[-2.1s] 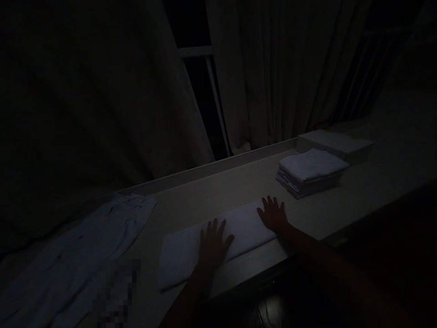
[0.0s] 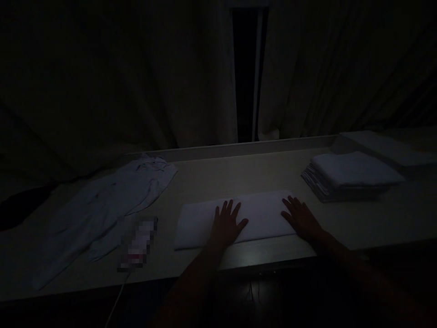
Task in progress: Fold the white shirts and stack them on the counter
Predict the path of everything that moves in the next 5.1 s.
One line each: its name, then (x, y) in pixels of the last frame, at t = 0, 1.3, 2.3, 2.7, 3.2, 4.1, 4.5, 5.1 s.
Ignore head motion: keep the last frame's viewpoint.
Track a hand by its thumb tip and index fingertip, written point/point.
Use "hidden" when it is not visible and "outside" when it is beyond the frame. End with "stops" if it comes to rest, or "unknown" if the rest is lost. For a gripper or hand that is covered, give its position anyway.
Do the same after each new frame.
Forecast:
left hand: (246, 221)/(240, 204) (192, 216)/(192, 204) (188, 206)/(186, 206) (191, 206)/(188, 204) (190, 205)/(186, 203) (188, 203)/(187, 204) (187, 203)/(188, 203) (238, 225)/(238, 210)
right hand: (285, 215)/(284, 201) (284, 214)/(283, 201) (286, 192)/(285, 188) (286, 191)/(289, 190) (289, 189)/(291, 190) (289, 188)/(291, 187) (289, 187)/(290, 187) (237, 218)/(236, 206)

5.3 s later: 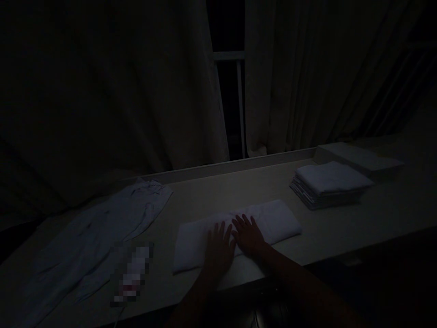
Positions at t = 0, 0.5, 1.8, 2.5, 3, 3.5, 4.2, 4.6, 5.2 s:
left hand: (233, 240)/(232, 225) (236, 246)/(233, 231) (236, 230)/(232, 217) (275, 226)/(277, 218) (293, 221)/(288, 208) (290, 212)/(283, 201) (288, 212)/(283, 201) (288, 212)/(282, 201) (286, 216)/(280, 202)

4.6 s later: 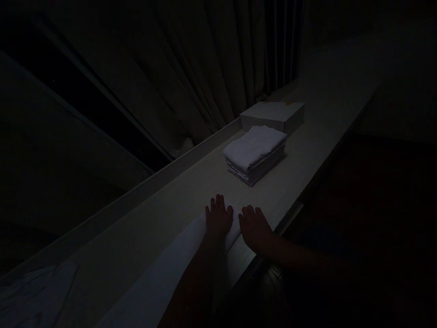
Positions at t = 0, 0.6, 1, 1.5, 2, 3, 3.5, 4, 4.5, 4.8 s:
left hand: (230, 207)/(222, 196) (224, 218)/(214, 204) outside outside outside outside outside outside (145, 320)/(135, 303) outside
right hand: (244, 225)/(241, 218) (238, 224)/(233, 218) (205, 262)/(200, 247) (190, 289)/(179, 280) outside outside outside outside (230, 239)/(224, 223) (229, 243)/(222, 224)

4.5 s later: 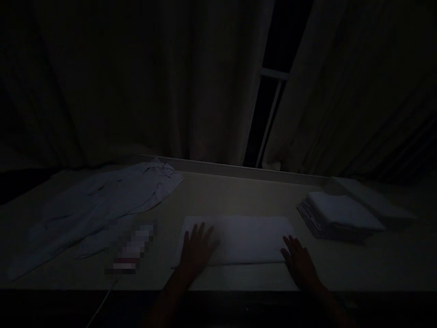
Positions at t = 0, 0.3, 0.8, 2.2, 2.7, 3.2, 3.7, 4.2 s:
white folded shirt: (238, 240) (238, 240) (238, 240) (238, 240) (239, 260) (233, 239) (235, 239) (239, 240)
left hand: (218, 242)/(215, 227) (205, 256)/(206, 235) (190, 288)/(200, 254) unknown
right hand: (285, 253)/(285, 239) (285, 256)/(287, 238) (293, 288)/(291, 255) (319, 298)/(306, 288) (327, 253)/(321, 248) (301, 236)/(301, 233) (304, 241)/(303, 236) (304, 240)/(304, 237)

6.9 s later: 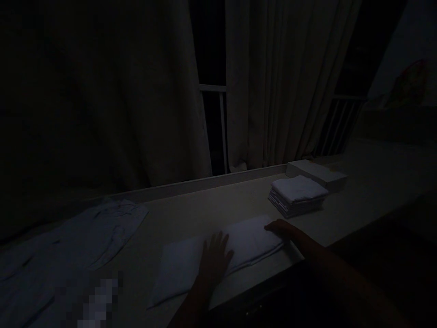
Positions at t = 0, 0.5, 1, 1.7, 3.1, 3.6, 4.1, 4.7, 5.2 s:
white folded shirt: hidden (219, 251) (222, 250) (226, 248) (201, 256) (210, 257) (211, 262) stops
left hand: (230, 251)/(228, 236) (228, 246)/(224, 231) (238, 251)/(227, 230) (234, 240)/(231, 229) (192, 273)/(193, 255) (186, 288)/(182, 261) (187, 271)/(187, 267) (185, 274)/(181, 267) (185, 274)/(180, 267)

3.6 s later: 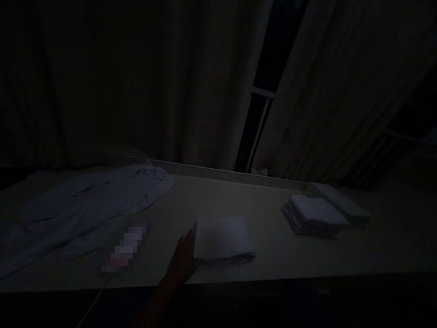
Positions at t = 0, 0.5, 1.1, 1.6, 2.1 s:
left hand: (197, 256)/(198, 233) (207, 242)/(204, 239) (200, 244)/(196, 238) stops
right hand: (264, 313)/(260, 298) (290, 319)/(281, 301) (251, 256)/(251, 242) (259, 266)/(258, 255) unknown

